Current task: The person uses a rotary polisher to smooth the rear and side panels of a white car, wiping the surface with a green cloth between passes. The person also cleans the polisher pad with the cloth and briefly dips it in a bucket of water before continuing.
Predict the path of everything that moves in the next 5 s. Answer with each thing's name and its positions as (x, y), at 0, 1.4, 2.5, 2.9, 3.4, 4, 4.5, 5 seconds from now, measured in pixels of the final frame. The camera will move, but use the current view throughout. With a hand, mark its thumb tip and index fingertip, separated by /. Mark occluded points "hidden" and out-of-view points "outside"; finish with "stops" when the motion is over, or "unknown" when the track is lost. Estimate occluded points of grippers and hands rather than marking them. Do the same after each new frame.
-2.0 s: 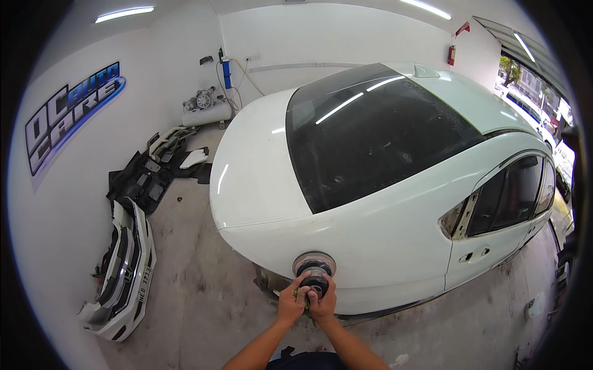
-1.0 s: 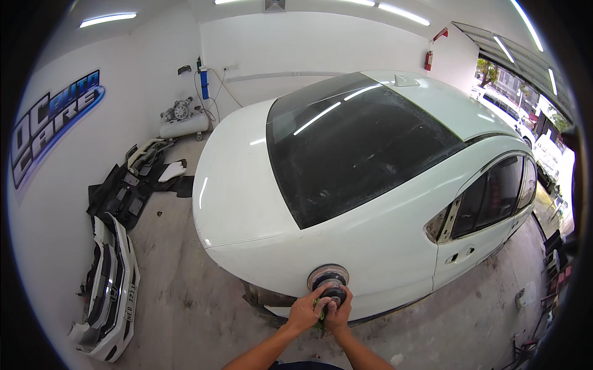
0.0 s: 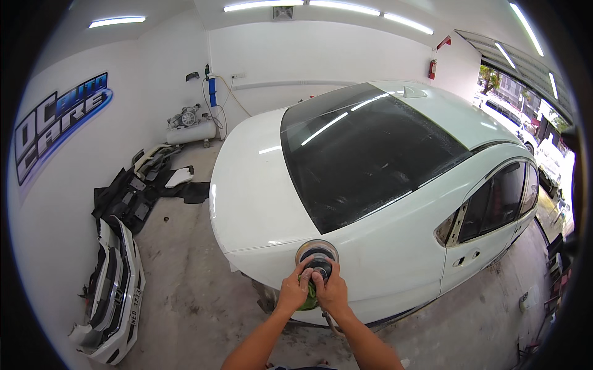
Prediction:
round pneumatic polisher: (317, 262) (355, 286) (376, 284) (380, 290) (364, 247) (313, 267) (257, 260) (228, 260)
green microfiber cloth: (309, 299) (348, 321) (369, 322) (365, 306) (359, 284) (309, 304) (261, 298) (279, 304)
left hand: (309, 269)/(309, 257) (353, 292)/(353, 281) (378, 291)/(376, 278) (384, 299)/(382, 286) (360, 253)/(359, 241) (308, 273)/(308, 261) (248, 266)/(252, 257) (207, 265)/(222, 261)
right hand: (314, 274)/(327, 262) (353, 295)/(363, 285) (377, 295)/(383, 284) (387, 301)/(391, 288) (364, 257)/(373, 245) (313, 275)/(326, 263) (254, 269)/(269, 259) (215, 273)/(233, 258)

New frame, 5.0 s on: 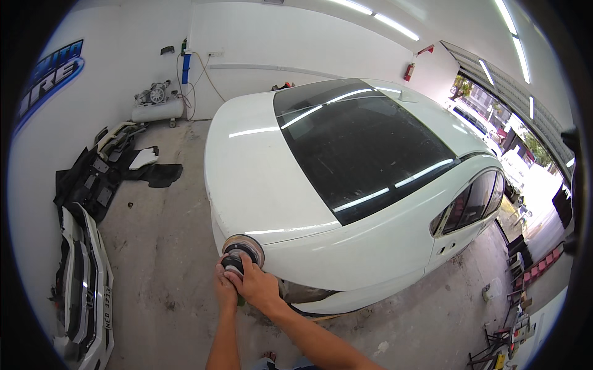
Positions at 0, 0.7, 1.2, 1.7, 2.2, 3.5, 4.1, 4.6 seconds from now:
round pneumatic polisher: (239, 256) (356, 278) (383, 266) (436, 299) hidden (431, 310) (434, 321) (436, 329)
green microfiber cloth: (303, 298) (326, 301) (311, 246) (420, 239) (316, 255) (399, 253) (375, 274) (229, 290)
left hand: (215, 265)/(228, 257) (329, 283)/(323, 272) (332, 253)/(318, 232) (431, 251)/(434, 235) (322, 259)/(321, 238) (406, 268)/(412, 256) (373, 285)/(381, 276) (221, 282)/(210, 281)
right hand: (229, 273)/(245, 253) (346, 286)/(375, 276) (372, 276)/(389, 266) (434, 302)/(447, 304) (440, 340)/(449, 347) (426, 316)/(442, 313) (441, 363)/(451, 368) (433, 334)/(446, 336)

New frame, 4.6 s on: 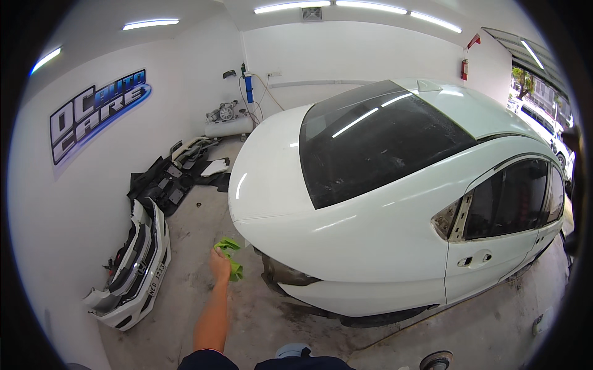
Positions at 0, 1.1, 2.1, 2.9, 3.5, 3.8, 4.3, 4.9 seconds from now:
round pneumatic polisher: (437, 362) outside hidden (362, 325) (252, 234) (290, 228) (282, 241) (300, 230)
green microfiber cloth: (230, 258) (383, 234) (302, 325) (229, 191) (238, 190) (238, 191) (246, 195) (254, 200)
left hand: (223, 248)/(218, 247) (406, 248)/(409, 228) (309, 321)/(314, 318) (240, 200)/(241, 183) (248, 199)/(252, 185) (248, 201)/(252, 186) (256, 211)/(263, 198) (257, 221)/(266, 207)
right hand: (431, 366)/outside outside outside (349, 333)/(372, 332) (247, 240)/(262, 227) (288, 229)/(303, 217) (282, 241)/(296, 230) (297, 232)/(310, 222)

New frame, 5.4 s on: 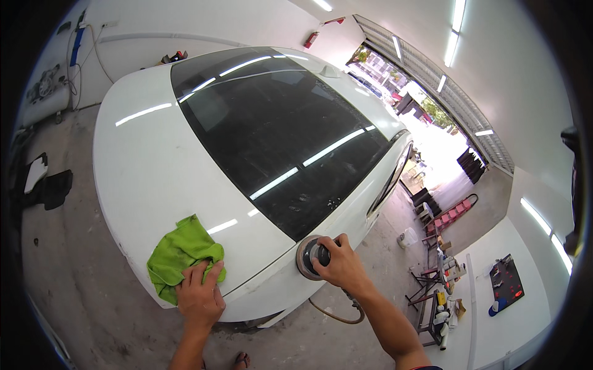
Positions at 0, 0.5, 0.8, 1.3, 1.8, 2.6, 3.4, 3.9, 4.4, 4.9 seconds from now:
round pneumatic polisher: (315, 256) (345, 219) (344, 215) (310, 258) (250, 298) (314, 242) (295, 260) (284, 260) (375, 196) (377, 279)
green microfiber cloth: (184, 256) (183, 258) (184, 257) (182, 259) (171, 262) (180, 258) (185, 261) (186, 270) (286, 243) (350, 179)
left hand: (214, 287)/(219, 264) (213, 288)/(219, 264) (213, 287)/(220, 264) (209, 287)/(211, 260) (180, 282)/(175, 261) (201, 292)/(200, 270) (217, 293)/(204, 266) (212, 307)/(201, 287) (309, 256)/(305, 237) (359, 198)/(361, 181)
right hand: (320, 256)/(325, 239) (347, 217)/(353, 203) (347, 214)/(354, 201) (310, 258)/(320, 242) (253, 304)/(257, 283) (314, 242)/(324, 226) (294, 261)/(307, 245) (284, 270)/(285, 244) (369, 201)/(390, 190) (375, 280)/(389, 280)

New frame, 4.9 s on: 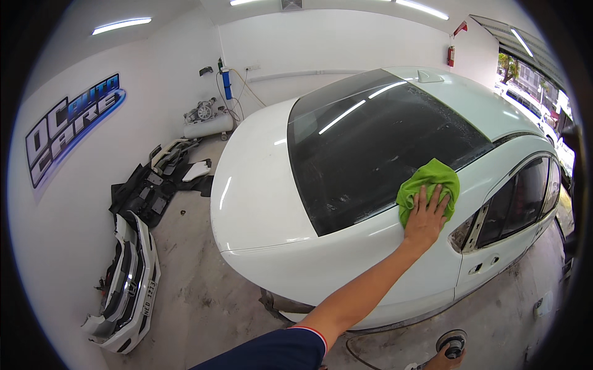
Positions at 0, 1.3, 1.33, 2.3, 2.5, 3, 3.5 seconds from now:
round pneumatic polisher: (452, 345) outside outside hidden hidden hidden hidden
green microfiber cloth: (428, 191) (273, 269) (281, 267) (507, 316) (522, 314) hidden hidden
left hand: (442, 219)/(442, 195) (296, 293)/(285, 276) (307, 292)/(295, 275) (473, 321)/(473, 311) (522, 314)/(525, 312) unknown
right hand: (450, 344)/(465, 352) outside outside unknown

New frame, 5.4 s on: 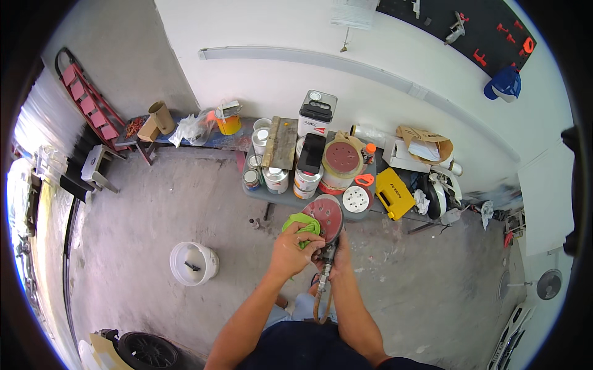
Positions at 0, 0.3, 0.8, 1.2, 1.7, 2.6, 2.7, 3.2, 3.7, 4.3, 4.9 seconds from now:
round pneumatic polisher: (324, 222) (351, 217) (364, 223) (350, 225) (341, 233) (335, 240) (337, 240) (344, 229) (341, 234) (342, 239) (341, 244)
green microfiber cloth: (301, 228) (338, 229) (358, 222) (335, 232) (329, 243) (318, 260) (308, 254) (306, 235) (318, 222) (310, 242) (311, 226)
left hand: (321, 245)/(319, 237) (352, 234)/(347, 229) (362, 240)/(360, 234) (356, 248)/(355, 241) (352, 259)/(340, 252) (334, 257)/(325, 257) (326, 245)/(317, 248) (306, 225)/(300, 224) (343, 240)/(341, 218) (329, 239)/(316, 237) (327, 232)/(322, 229)
right hand: (345, 223)/(321, 229) (368, 220)/(347, 225) (380, 225)/(360, 226) (371, 227)/(352, 232) (362, 229)/(344, 234) (361, 233)/(334, 225) (360, 232)/(336, 224) (364, 227)/(342, 221) (352, 226)/(334, 214) (366, 231)/(343, 222) (363, 238)/(342, 229)

